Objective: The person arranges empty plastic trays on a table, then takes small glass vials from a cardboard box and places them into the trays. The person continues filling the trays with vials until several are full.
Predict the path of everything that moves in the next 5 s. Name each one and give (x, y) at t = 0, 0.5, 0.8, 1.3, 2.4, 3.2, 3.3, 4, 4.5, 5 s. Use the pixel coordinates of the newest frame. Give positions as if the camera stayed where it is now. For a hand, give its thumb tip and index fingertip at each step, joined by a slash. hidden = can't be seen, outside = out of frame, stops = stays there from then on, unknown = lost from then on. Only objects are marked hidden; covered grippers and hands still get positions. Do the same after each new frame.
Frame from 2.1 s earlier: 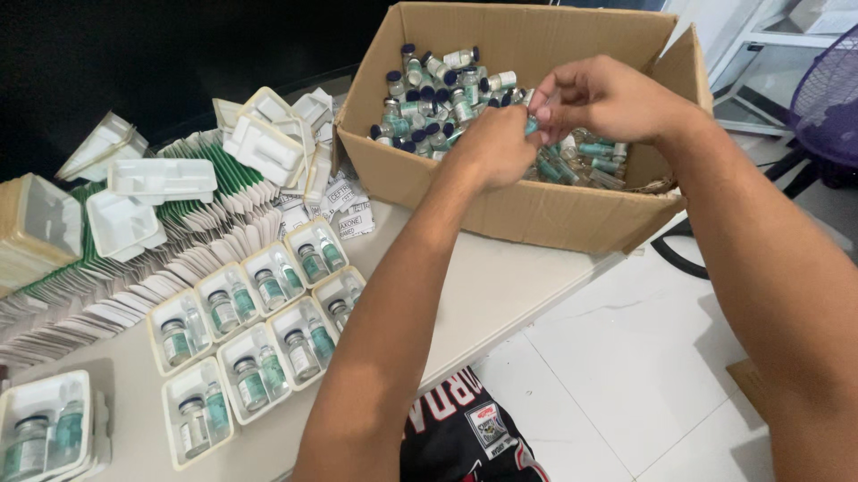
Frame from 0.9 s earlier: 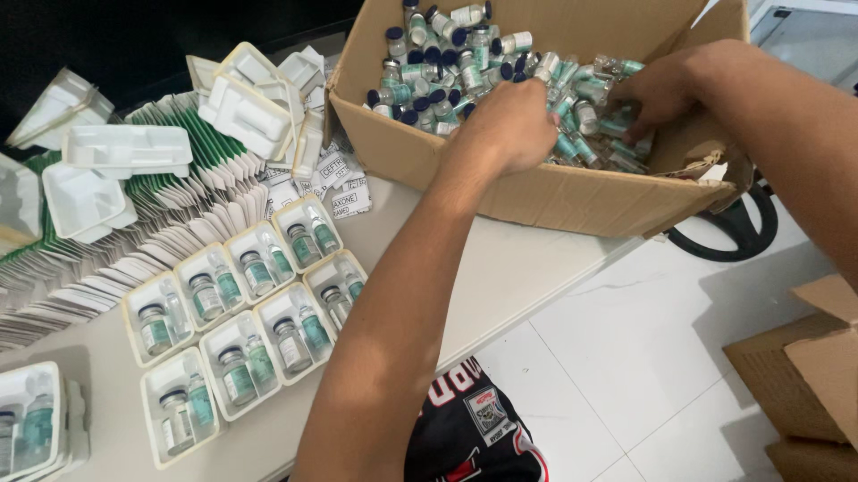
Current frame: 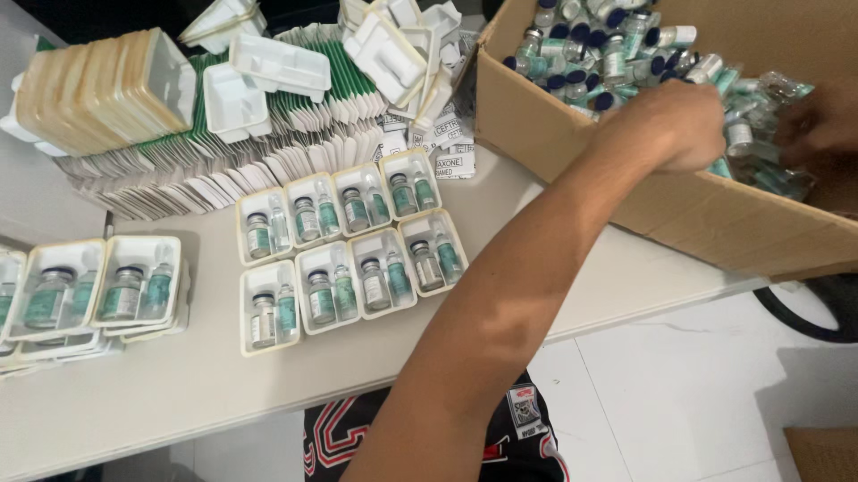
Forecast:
left hand: (685, 142)/(691, 142) (671, 154)/(677, 159) (679, 161)/(685, 161) (685, 163)/(687, 159) (720, 151)/(705, 166) (726, 139)/(698, 130) (714, 134)/(686, 139) (523, 258)/(524, 226) (267, 304)/(251, 278) (265, 381)/(269, 367)
right hand: (783, 163)/(783, 149) (784, 176)/(783, 160) (789, 176)/(786, 168) (794, 163)/(778, 157) (790, 170)/(772, 149) outside (747, 56)/(750, 41) (543, 207)/(533, 202) (380, 243)/(379, 236) (343, 351)/(333, 340)

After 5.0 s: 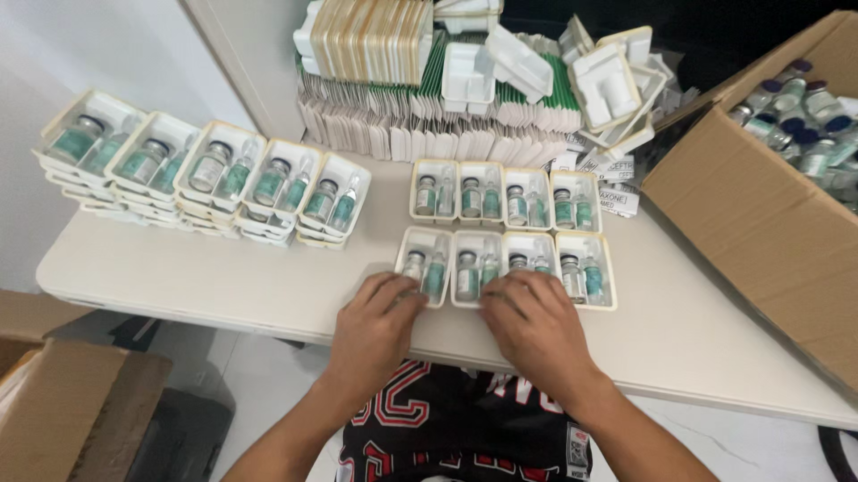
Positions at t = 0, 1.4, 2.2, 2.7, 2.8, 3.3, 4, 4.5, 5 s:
white tray with vial and ampoule: (424, 265) (427, 172) (430, 176) (430, 176) (430, 176) (422, 180) (408, 227) (398, 240) (402, 237)
white tray with vial and ampoule: (476, 268) (475, 183) (487, 180) (487, 180) (487, 180) (468, 191) (462, 214) (474, 248) (487, 262)
white tray with vial and ampoule: (530, 260) (530, 260) (534, 287) (532, 188) (530, 187) (520, 188) stops
white tray with vial and ampoule: (585, 270) (585, 270) (596, 292) (584, 196) (580, 192) (574, 195) stops
white tray with vial and ampoule: (433, 190) (433, 190) (433, 190) (433, 190) (433, 190) (427, 215) (420, 255) (413, 270) (418, 269)
white tray with vial and ampoule: (480, 191) (480, 191) (480, 191) (471, 204) (469, 206) (460, 218) (460, 243) (467, 262) (470, 267)
left hand: (410, 310)/(422, 299) (443, 222)/(444, 182) (508, 326)/(519, 319) (525, 232)/(534, 211) (509, 230)/(515, 194) (415, 226)/(425, 180) (420, 280)/(415, 229) (414, 290)/(403, 242) (423, 290)/(405, 232)
right hand: (485, 314)/(483, 301) (490, 227)/(485, 207) (609, 344)/(604, 328) (590, 238)/(594, 215) (591, 236)/(600, 211) (474, 239)/(470, 212) (473, 254)/(467, 240) (490, 291)/(488, 278) (498, 304)/(495, 292)

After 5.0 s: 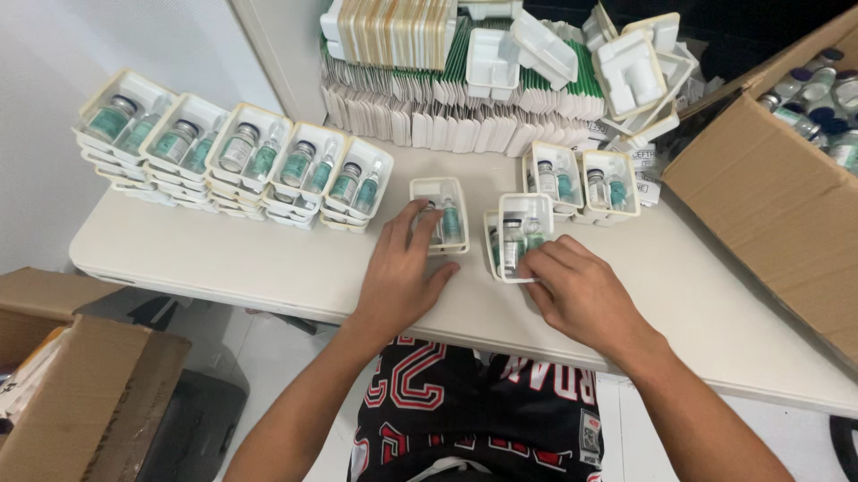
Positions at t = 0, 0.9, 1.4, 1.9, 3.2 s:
white tray with vial and ampoule: (437, 212) (437, 206) (440, 204) (428, 226) (428, 250)
white tray with vial and ampoule: (526, 234) (516, 231) (510, 202) (443, 189) (431, 222)
white tray with vial and ampoule: (448, 248) (441, 240) (438, 240) (427, 244) (417, 270)
white tray with vial and ampoule: (499, 249) (497, 251) (491, 219) (432, 213) (432, 238)
left hand: (452, 268)/(438, 210) (453, 268)/(420, 200) (446, 266)/(412, 198) (447, 267)/(410, 205) (454, 287)/(401, 215)
right hand: (529, 283)/(526, 270) (494, 275)/(522, 237) (489, 242)/(521, 204) (427, 234)/(461, 186) (443, 271)/(446, 209)

